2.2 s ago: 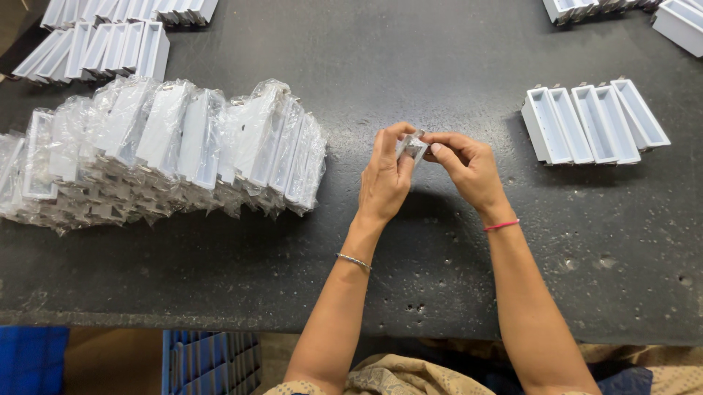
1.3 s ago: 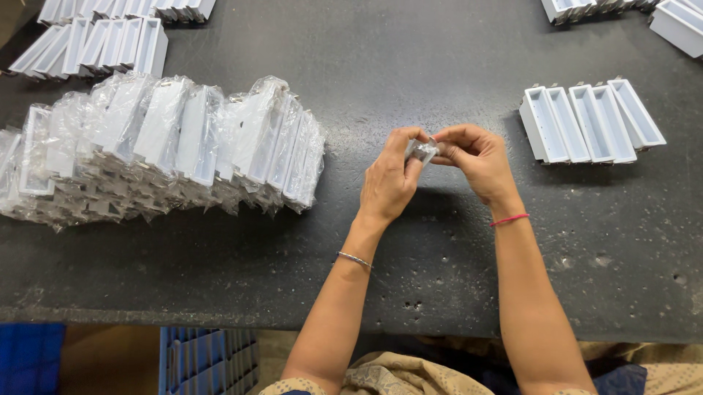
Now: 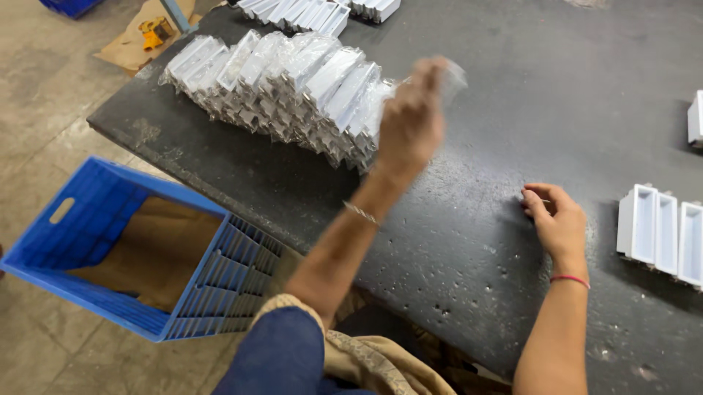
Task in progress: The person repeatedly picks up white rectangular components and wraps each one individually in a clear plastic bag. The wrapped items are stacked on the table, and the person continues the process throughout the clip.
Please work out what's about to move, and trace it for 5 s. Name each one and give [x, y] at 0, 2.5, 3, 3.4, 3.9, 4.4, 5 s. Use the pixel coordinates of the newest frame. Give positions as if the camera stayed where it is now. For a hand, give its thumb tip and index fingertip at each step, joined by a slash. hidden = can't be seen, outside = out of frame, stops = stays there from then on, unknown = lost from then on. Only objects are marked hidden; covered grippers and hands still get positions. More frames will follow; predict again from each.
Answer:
white rectangular component wrapped in plastic: [437, 90] hidden hidden hidden hidden hidden [392, 142]
clear plastic bag: hidden hidden hidden hidden hidden outside [539, 240]
left hand: [430, 108]/[440, 79] [403, 183]/[411, 161] unknown
right hand: [529, 192]/[528, 186] outside outside outside outside outside [608, 251]/[613, 248]

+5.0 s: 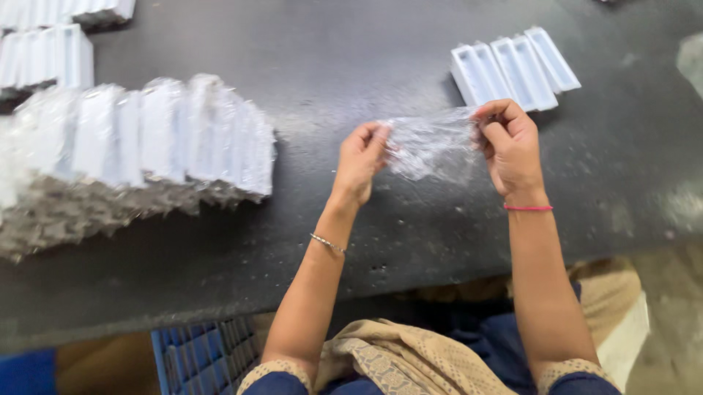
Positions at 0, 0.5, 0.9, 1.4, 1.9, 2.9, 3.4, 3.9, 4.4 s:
clear plastic bag: [432, 145] [360, 96] [379, 106] [375, 88] [410, 114] [367, 128] [368, 130] [363, 124] [344, 117]
left hand: [388, 129]/[392, 124] [313, 90]/[316, 92] [338, 93]/[342, 97] [347, 107]/[328, 92] [370, 116]/[369, 113] [324, 109]/[317, 98] [317, 100]/[314, 92] [385, 114]/[365, 101] [391, 131]/[369, 98]
right hand: [481, 121]/[483, 117] [421, 83]/[417, 84] [399, 109]/[393, 90] [379, 128]/[378, 88] [382, 123]/[389, 72] [389, 169]/[367, 119] [400, 176]/[376, 132] [446, 93]/[441, 83] [471, 86]/[475, 84]

